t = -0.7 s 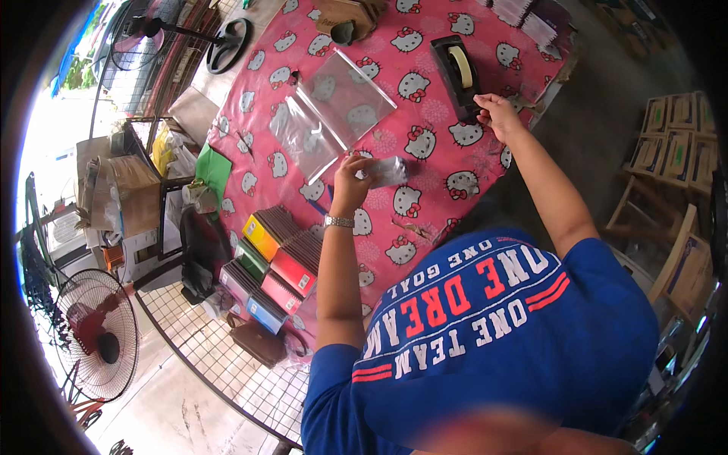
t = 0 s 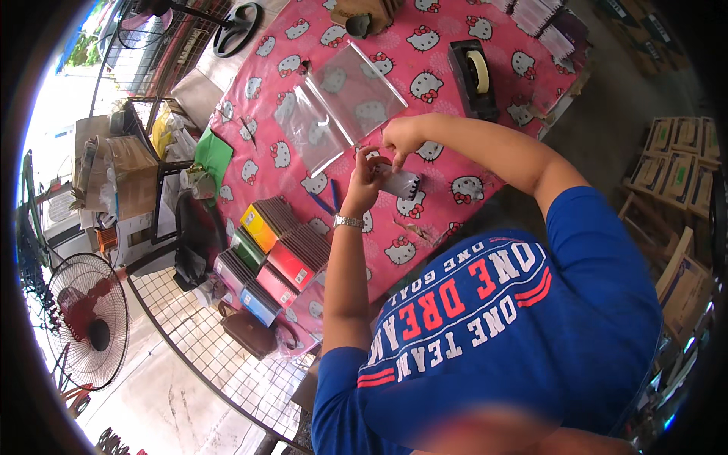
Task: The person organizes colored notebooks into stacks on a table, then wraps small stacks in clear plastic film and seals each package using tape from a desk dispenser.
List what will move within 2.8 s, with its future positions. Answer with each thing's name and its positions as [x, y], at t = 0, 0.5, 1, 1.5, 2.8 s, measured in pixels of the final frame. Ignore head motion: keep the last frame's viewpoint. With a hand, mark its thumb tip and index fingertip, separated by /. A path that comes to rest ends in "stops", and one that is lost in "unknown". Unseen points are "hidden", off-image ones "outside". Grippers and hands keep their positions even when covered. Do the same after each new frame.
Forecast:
plastic-wrapped pack of small spiral notebooks: [397, 183] [406, 160] [589, 38] [570, 25] hidden
left hand: [385, 174]/[378, 150] [389, 148]/[392, 144] [493, 445]/[603, 363] outside/[594, 437] [227, 315]/[227, 312]
right hand: [397, 173]/[401, 150] [420, 181]/[421, 147] [606, 38]/[605, 46] [593, 22]/[593, 31] [255, 214]/[252, 211]

